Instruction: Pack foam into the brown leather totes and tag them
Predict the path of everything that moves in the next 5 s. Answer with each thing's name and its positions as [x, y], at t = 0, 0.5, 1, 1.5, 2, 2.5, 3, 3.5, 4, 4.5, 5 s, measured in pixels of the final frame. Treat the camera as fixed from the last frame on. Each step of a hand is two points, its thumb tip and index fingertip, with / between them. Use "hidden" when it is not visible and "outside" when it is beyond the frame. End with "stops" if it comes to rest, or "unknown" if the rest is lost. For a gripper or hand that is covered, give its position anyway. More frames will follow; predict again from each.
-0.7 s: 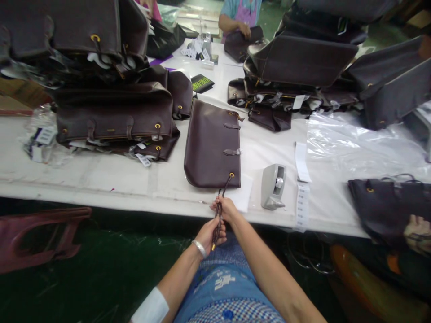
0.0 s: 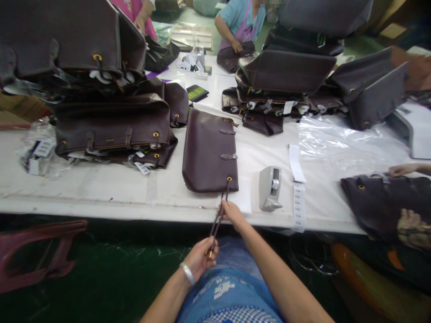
white foam sheet: [239, 195] [237, 195] [240, 252] [211, 234] [214, 234] [214, 232] [215, 226] [219, 227] [218, 222] [219, 222] [214, 223]
left hand: [214, 236]/[217, 243] [211, 235]/[214, 241] [209, 239]/[206, 232] [214, 243]/[212, 232] [202, 228]/[200, 224] [222, 246]/[220, 232] [222, 250]/[222, 239] [216, 224]/[222, 230] [219, 225]/[216, 218] [222, 226]/[219, 219] [216, 225]/[213, 221]
right hand: [224, 199]/[223, 205] [243, 194]/[249, 189] [252, 242]/[247, 232] [219, 220]/[215, 224] [220, 222]/[219, 221] [221, 221]/[221, 222] [220, 214]/[222, 213] [222, 215]/[221, 214] [226, 207]/[218, 207] [221, 211]/[219, 207] [218, 209]/[219, 205]

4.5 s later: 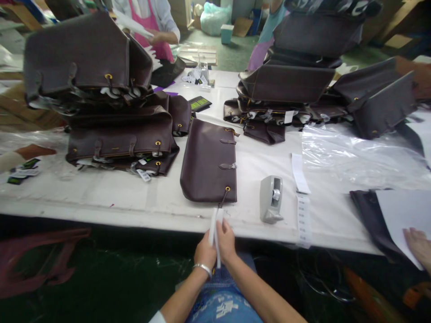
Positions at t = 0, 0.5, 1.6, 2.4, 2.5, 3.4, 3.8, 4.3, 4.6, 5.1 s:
white foam sheet: [215, 233] [211, 234] [210, 229] [206, 228] [204, 232] [200, 236] [198, 237] stops
strip of clear tape: hidden hidden hidden hidden hidden hidden hidden hidden [277, 208] [286, 225]
left hand: [219, 238]/[216, 229] [213, 237]/[211, 232] [202, 237]/[207, 218] [208, 233]/[201, 218] [205, 228]/[200, 217] [207, 228]/[206, 232] [204, 229]/[203, 231] stops

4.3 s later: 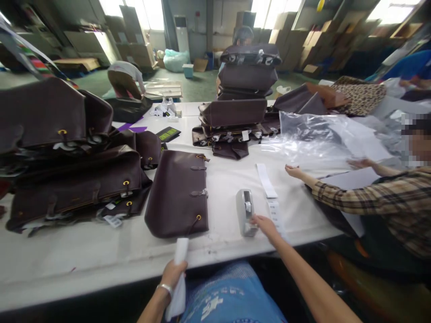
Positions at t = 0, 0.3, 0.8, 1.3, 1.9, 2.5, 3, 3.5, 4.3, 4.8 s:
strip of clear tape: hidden [250, 220] [258, 236] [255, 241] [218, 247] [183, 249] [189, 249] [187, 248] [187, 248] hidden
left hand: [184, 263]/[184, 267] [185, 263]/[185, 266] [186, 262]/[185, 264] [186, 263]/[185, 267] [187, 264]/[186, 264] [186, 267]/[186, 264] [189, 267]/[188, 267] [193, 264]/[189, 268] [194, 266]/[193, 268] [194, 261]/[193, 267]
right hand: [253, 215]/[252, 222] [253, 213]/[248, 217] [259, 231]/[258, 234] [255, 237]/[254, 240] [218, 248]/[218, 251] [184, 249]/[192, 254] [193, 252]/[192, 250] [190, 253]/[187, 248] [190, 243]/[185, 253] [183, 312]/[180, 305]

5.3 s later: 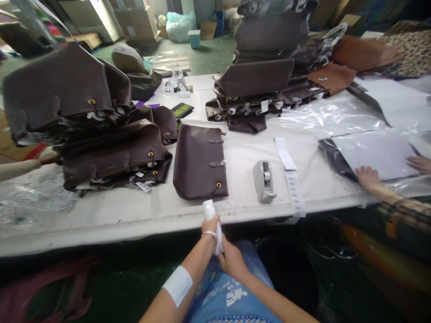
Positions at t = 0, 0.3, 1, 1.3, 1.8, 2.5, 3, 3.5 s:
strip of clear tape: hidden hidden hidden hidden [269, 186] [276, 206] [273, 216] [212, 241]
left hand: [219, 216]/[218, 220] [220, 217]/[220, 223] [215, 245]/[216, 248] [213, 246]/[210, 245] [215, 246]/[213, 245] stops
right hand: [220, 253]/[217, 233] [218, 255]/[217, 242] [210, 260]/[212, 267] [255, 210]/[253, 210] [271, 180]/[268, 186] [277, 202]/[277, 204] [272, 210]/[272, 211] [215, 240]/[214, 241]

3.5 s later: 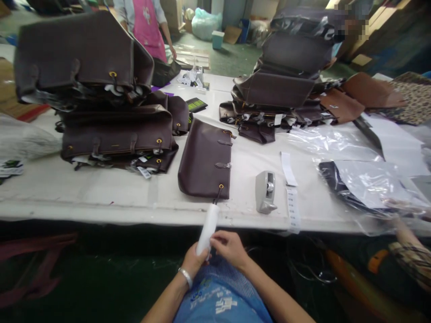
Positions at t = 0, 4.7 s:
dark brown leather tote: [206, 159] [212, 175]
white foam sheet: [207, 231] [163, 180]
left hand: [211, 248]/[208, 245] [153, 170]/[154, 156]
right hand: [213, 241]/[211, 241] [220, 167]/[223, 157]

